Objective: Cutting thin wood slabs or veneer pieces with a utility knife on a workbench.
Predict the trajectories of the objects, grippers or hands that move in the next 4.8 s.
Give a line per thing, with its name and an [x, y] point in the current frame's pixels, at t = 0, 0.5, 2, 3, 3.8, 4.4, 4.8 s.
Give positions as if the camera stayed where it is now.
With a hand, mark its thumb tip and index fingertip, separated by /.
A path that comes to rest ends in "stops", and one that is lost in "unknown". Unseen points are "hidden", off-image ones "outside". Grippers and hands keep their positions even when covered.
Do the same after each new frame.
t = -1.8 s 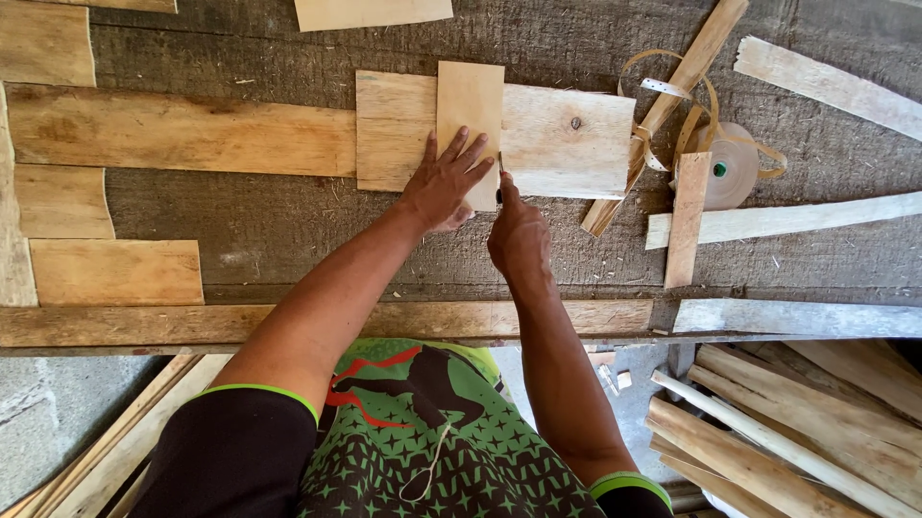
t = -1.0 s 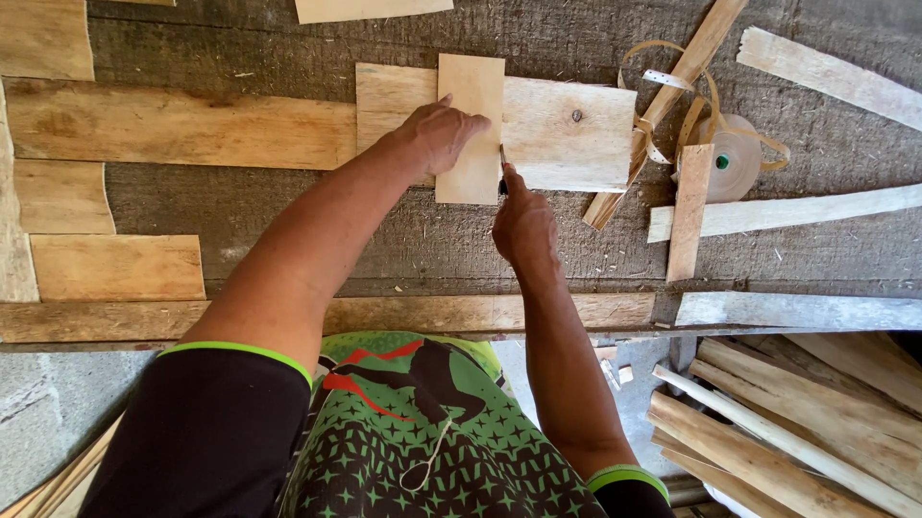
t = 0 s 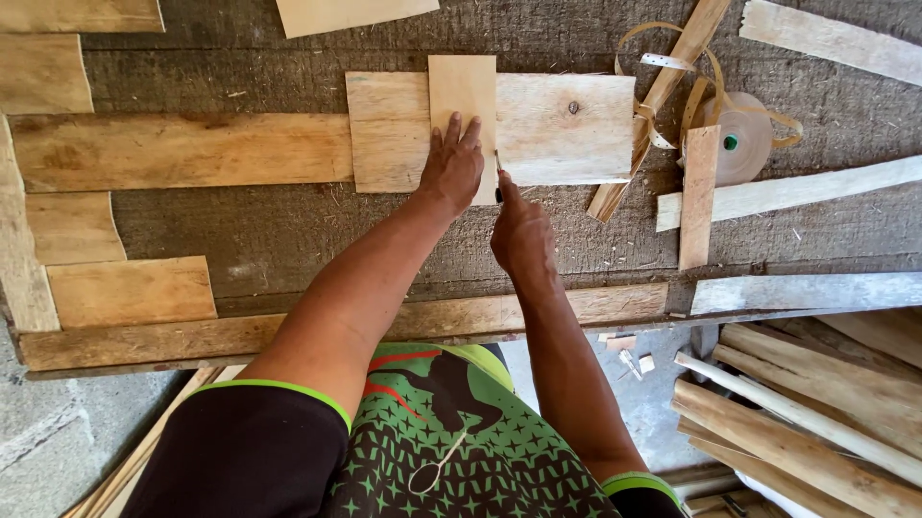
red utility knife: [500, 180] [501, 212] [500, 114] [499, 195] [503, 236] [504, 116] [502, 115]
smooth rectangular wooden template: [464, 129] [464, 130] [461, 142] [460, 139] [463, 151] stops
left hand: [471, 162]/[470, 157] [460, 165]/[473, 145] [459, 170]/[482, 116] [462, 180]/[480, 110] stops
right hand: [513, 206]/[505, 177] [517, 250]/[506, 209] [507, 138]/[501, 110] [513, 226]/[501, 196] [520, 268]/[507, 232] [513, 144]/[513, 112] [509, 139]/[504, 112]

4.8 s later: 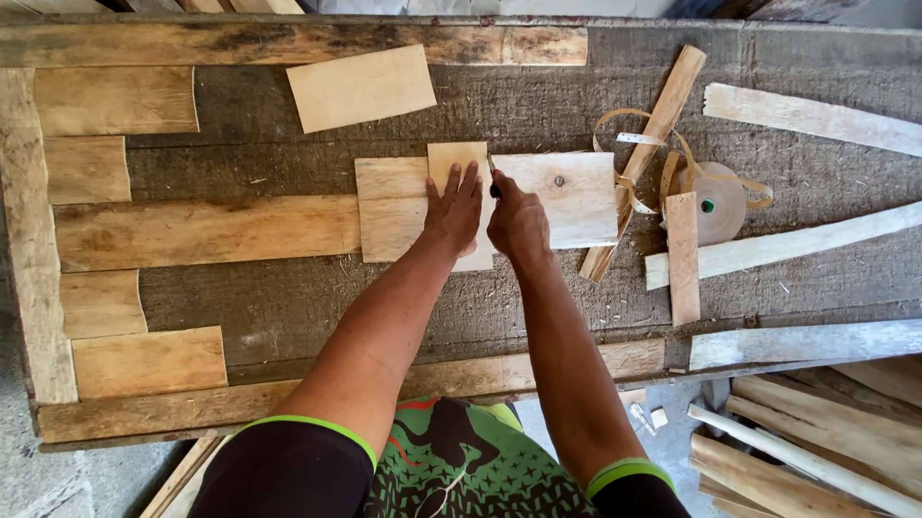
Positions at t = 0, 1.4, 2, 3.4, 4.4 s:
red utility knife: [494, 178] [520, 231] [492, 176] [508, 210] [496, 243]
right hand: [501, 199]/[496, 176] [524, 253]/[520, 236] [497, 199]/[496, 171] [515, 232]/[514, 210] [507, 264]/[496, 238]

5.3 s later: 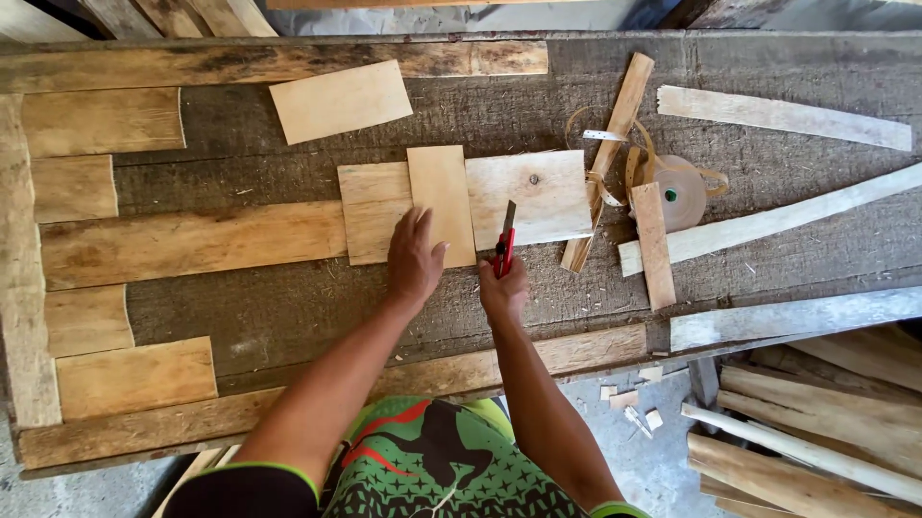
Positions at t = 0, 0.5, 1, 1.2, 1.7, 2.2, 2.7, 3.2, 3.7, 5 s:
red utility knife: [506, 245] [501, 239] [556, 251] [581, 270] [578, 281] [575, 283] [574, 280] [581, 285] [579, 287] [592, 260]
smooth rectangular wooden template: [442, 206] [448, 214] [527, 208] [557, 228] [554, 240] [558, 240] [553, 239] [572, 235] [574, 236] [533, 240]
pale veneer sheet with a knot: [529, 199] [529, 199] [529, 199] [529, 199] [529, 199] [529, 199] [529, 199] [529, 199] [529, 199] [467, 242]
stacked tan veneer rectangles: [402, 213] [402, 213] [402, 213] [402, 213] [413, 210] [420, 239] [387, 125] [329, 110] [374, 126] [371, 134]
left hand: [449, 250]/[430, 208] [429, 257]/[417, 251] [374, 251]/[364, 251] [389, 250]/[351, 230] [397, 246]/[383, 181] [381, 221]/[388, 219] [333, 155]/[338, 152] [293, 154]/[295, 141] [322, 138]/[325, 123] [407, 271]/[407, 262]
right hand: [482, 263]/[495, 264] [474, 256]/[485, 258] [534, 268]/[536, 265] [559, 286]/[560, 285] [557, 293]/[558, 291] [556, 291]/[558, 288] [554, 290]/[555, 287] [562, 288]/[560, 284] [562, 287]/[562, 280] [571, 278]/[571, 271]

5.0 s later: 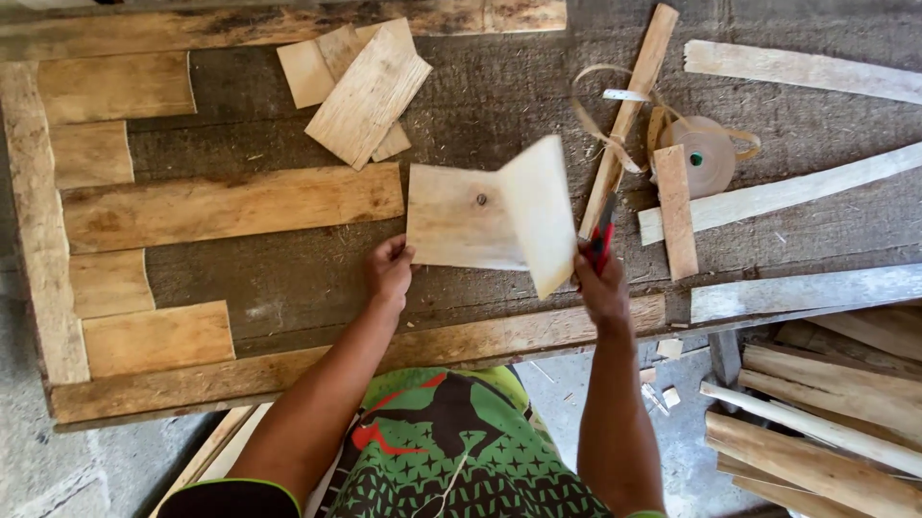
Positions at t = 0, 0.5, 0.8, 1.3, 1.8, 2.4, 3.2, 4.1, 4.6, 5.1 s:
red utility knife: [601, 237] [507, 204] [503, 197] [528, 232] [529, 237] [541, 225] [538, 217] [541, 225] [540, 214] [540, 216]
smooth rectangular wooden template: [540, 216] [462, 248] [456, 242] [457, 239] [459, 241] [468, 239] stops
pale veneer sheet with a knot: [470, 217] [458, 239] [456, 242] [459, 243] [460, 243] [464, 243] [459, 237] [452, 247] [457, 241] [462, 247]
left hand: [411, 247]/[411, 237] [401, 260]/[392, 261] [402, 260]/[389, 256] [398, 250]/[389, 244] [399, 244]/[393, 242] [407, 252]/[402, 251] [394, 248]/[383, 232] [397, 251]/[386, 242] [393, 242]/[389, 234] [400, 229]/[404, 233]
right hand: [579, 255]/[579, 248] [512, 219]/[515, 218] [510, 216]/[509, 212] [520, 255]/[527, 255] [520, 258]/[527, 262] [531, 245]/[534, 251] [523, 242]/[529, 242] stops

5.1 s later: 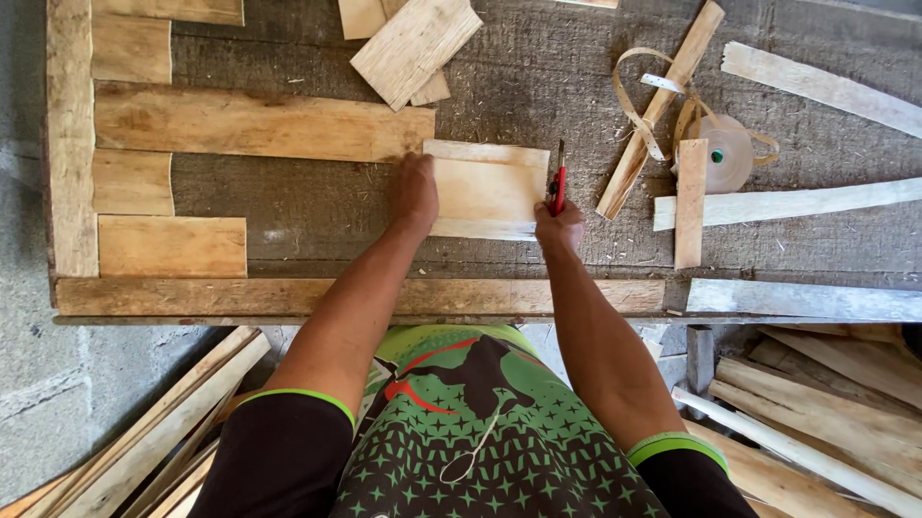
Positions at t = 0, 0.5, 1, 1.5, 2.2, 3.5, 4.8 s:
red utility knife: [559, 183] [558, 186] [544, 216] [542, 209] [543, 210] [536, 210] [532, 208]
left hand: [426, 170]/[429, 175] [470, 206]/[496, 176] [459, 192]/[501, 162] [466, 191]/[504, 163] [468, 193]/[507, 165] [481, 279]/[502, 204] [506, 260]/[519, 199]
right hand: [537, 206]/[545, 208] [535, 207]/[546, 209] [550, 252]/[553, 208] [538, 262]/[551, 209] [538, 257]/[547, 211] [533, 255]/[540, 218] [527, 255]/[537, 212]

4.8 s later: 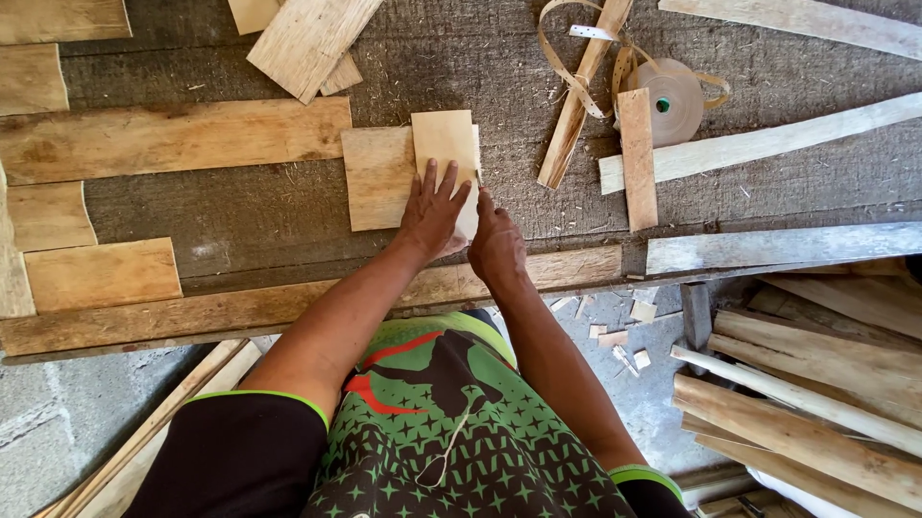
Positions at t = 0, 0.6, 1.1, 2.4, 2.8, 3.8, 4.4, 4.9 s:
red utility knife: [481, 189] [481, 189] [480, 188] [480, 187] [484, 191] [486, 193] [485, 207] [484, 231]
right hand: [482, 238]/[487, 191] [486, 237]/[485, 196] [485, 238]/[486, 192] [485, 237]/[487, 193] [494, 229]/[488, 195] [500, 216]/[486, 192] [499, 232]/[488, 205] [499, 265]/[489, 229]

